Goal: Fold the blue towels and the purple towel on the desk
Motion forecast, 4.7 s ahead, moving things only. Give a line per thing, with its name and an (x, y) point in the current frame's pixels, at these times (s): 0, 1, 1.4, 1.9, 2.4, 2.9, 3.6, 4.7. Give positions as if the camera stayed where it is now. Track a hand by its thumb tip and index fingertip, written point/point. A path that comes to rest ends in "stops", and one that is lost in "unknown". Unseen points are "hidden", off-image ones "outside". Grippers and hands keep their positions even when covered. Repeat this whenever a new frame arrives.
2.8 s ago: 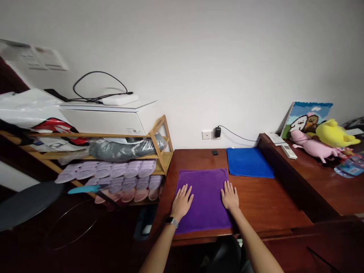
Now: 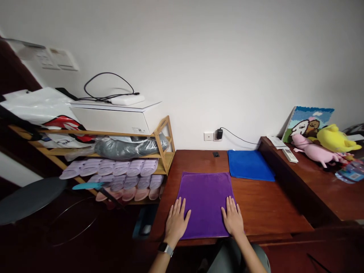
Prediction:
left hand: (188, 212)/(184, 200) (193, 183)/(191, 177) (196, 183)/(194, 176) (191, 182)/(189, 175) (190, 182)/(187, 175) (189, 181)/(187, 174) (187, 181)/(184, 174) (194, 196)/(194, 187)
right hand: (222, 209)/(227, 199) (218, 182)/(222, 175) (209, 181)/(210, 174) (219, 181)/(221, 174) (218, 180)/(221, 174) (219, 180)/(224, 173) (219, 179)/(222, 173) (210, 195)/(212, 185)

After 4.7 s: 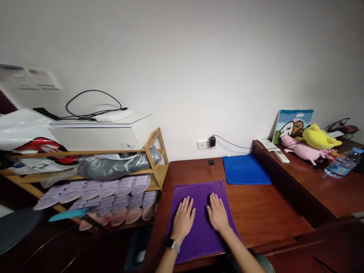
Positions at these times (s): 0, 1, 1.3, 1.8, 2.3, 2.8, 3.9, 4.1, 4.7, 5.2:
left hand: (192, 210)/(192, 199) (189, 231)/(187, 217) (177, 236)/(174, 221) (200, 224)/(200, 211) (185, 221)/(184, 208) (185, 203)/(183, 194) (191, 198)/(190, 189) (197, 212)/(196, 202) (192, 226)/(190, 213) (188, 217)/(185, 205)
right hand: (209, 206)/(210, 196) (212, 225)/(214, 211) (226, 223)/(229, 211) (204, 222)/(205, 209) (222, 214)/(225, 203) (215, 198)/(218, 189) (213, 195)/(213, 187) (208, 210)/(209, 200) (208, 222)/(209, 209) (217, 211)/(218, 200)

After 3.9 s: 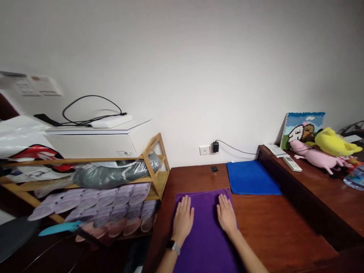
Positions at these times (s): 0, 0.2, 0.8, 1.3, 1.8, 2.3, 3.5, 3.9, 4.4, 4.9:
left hand: (193, 208)/(192, 198) (199, 225)/(198, 212) (194, 242)/(191, 226) (189, 231)/(186, 216) (185, 208)/(182, 199) (178, 230)/(177, 221) (224, 238)/(224, 224) (228, 236)/(228, 221) (198, 215)/(198, 208) (191, 215)/(190, 205)
right hand: (216, 205)/(216, 196) (212, 223)/(212, 210) (211, 237)/(213, 222) (221, 224)/(222, 211) (222, 203)/(224, 194) (237, 213)/(237, 207) outside outside (227, 230)/(225, 220) (227, 223)/(228, 210)

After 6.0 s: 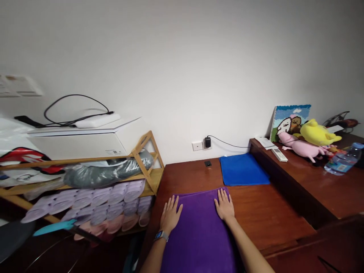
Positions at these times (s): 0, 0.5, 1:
purple towel: (198, 231) (214, 237) (221, 237)
left hand: (180, 207)/(177, 198) (183, 211)/(180, 208) unknown
right hand: (216, 200)/(219, 191) (242, 202)/(242, 197) (251, 208)/(245, 203)

